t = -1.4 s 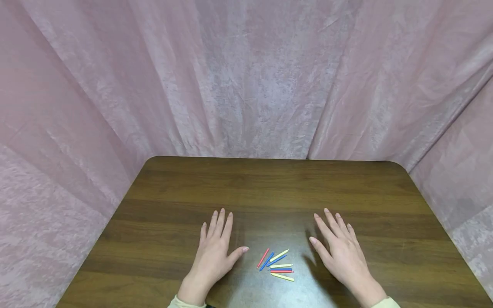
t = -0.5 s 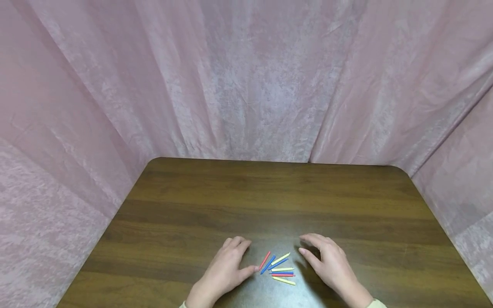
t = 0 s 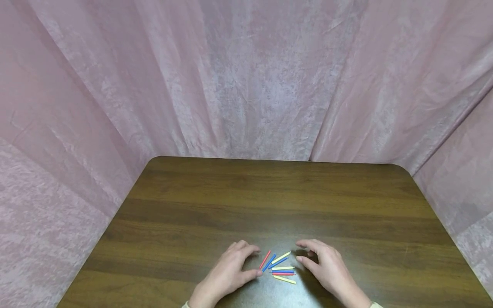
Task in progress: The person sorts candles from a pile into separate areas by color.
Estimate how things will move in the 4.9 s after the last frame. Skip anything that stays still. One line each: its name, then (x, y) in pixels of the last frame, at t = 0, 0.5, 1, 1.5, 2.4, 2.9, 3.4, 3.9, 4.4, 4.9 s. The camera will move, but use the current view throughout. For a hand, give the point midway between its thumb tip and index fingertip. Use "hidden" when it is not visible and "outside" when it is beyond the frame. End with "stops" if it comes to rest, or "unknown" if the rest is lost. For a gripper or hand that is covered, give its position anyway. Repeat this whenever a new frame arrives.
yellow candle: (284, 279) (284, 279) (284, 279) (284, 278) (284, 279) (285, 278) (285, 276) (286, 271) (287, 263) (288, 256)
left hand: (258, 260) (265, 265) (268, 268) stops
right hand: (294, 252) (291, 269) (289, 278) (289, 280) (290, 280) (290, 279) (290, 278) (291, 274) (292, 265) (294, 259)

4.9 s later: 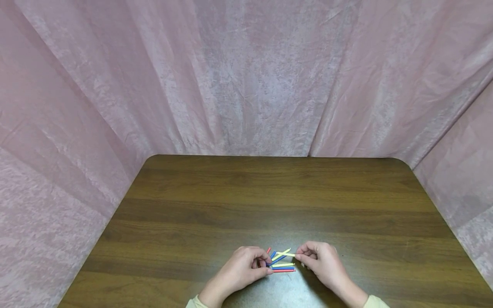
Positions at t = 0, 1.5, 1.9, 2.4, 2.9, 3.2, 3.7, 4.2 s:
yellow candle: (287, 254) (284, 242) (284, 237) (284, 232) (282, 229) stops
right hand: (294, 256) (290, 242) (290, 237) (289, 232) (288, 229) stops

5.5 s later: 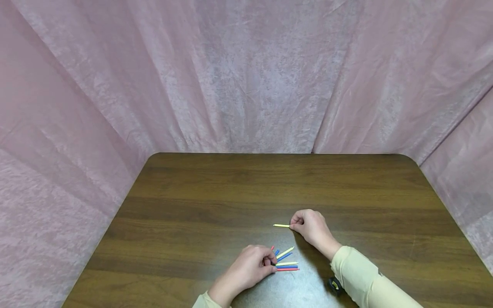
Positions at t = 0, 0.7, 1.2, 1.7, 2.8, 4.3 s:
yellow candle: (287, 264) (287, 263) (287, 266) (288, 269) (287, 262) (284, 238)
left hand: (273, 266) (274, 266) (276, 269) (277, 271) (275, 260) (271, 239)
right hand: (289, 226) (290, 226) (290, 226) (290, 226) (291, 227) (291, 240)

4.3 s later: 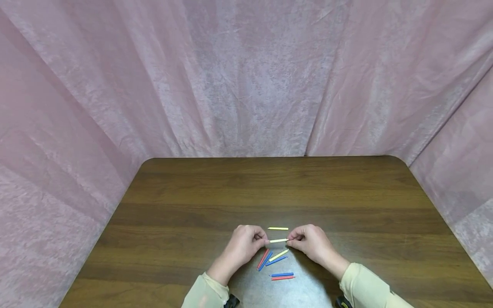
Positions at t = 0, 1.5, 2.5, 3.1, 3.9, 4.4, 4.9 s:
yellow candle: (278, 240) (279, 225) hidden (278, 226) stops
left hand: (265, 241) (267, 225) unknown

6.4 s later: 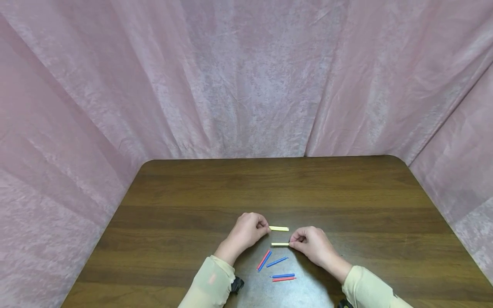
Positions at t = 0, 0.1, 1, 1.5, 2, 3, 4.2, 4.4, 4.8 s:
yellow candle: (281, 245) (281, 244) (281, 236) (281, 232) (280, 228) stops
left hand: (267, 230) (267, 230) (270, 245) (272, 252) (274, 261) (273, 271) (272, 271) (272, 269) (269, 267)
right hand: (288, 243) (288, 243) (288, 236) (289, 231) (288, 228) stops

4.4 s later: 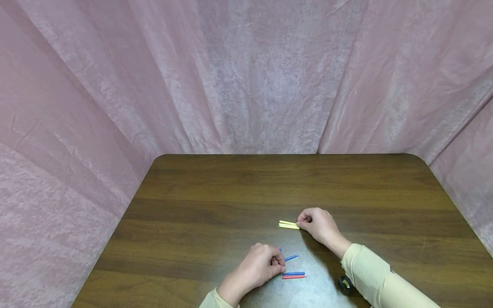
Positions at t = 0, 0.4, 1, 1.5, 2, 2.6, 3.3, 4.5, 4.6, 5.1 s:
left hand: (282, 267) (279, 265) (277, 262) (274, 261) (272, 261) (270, 262) unknown
right hand: (296, 223) (296, 224) (295, 234) (294, 244) (294, 252) (295, 255) (293, 255) (291, 257) (291, 257) (290, 250)

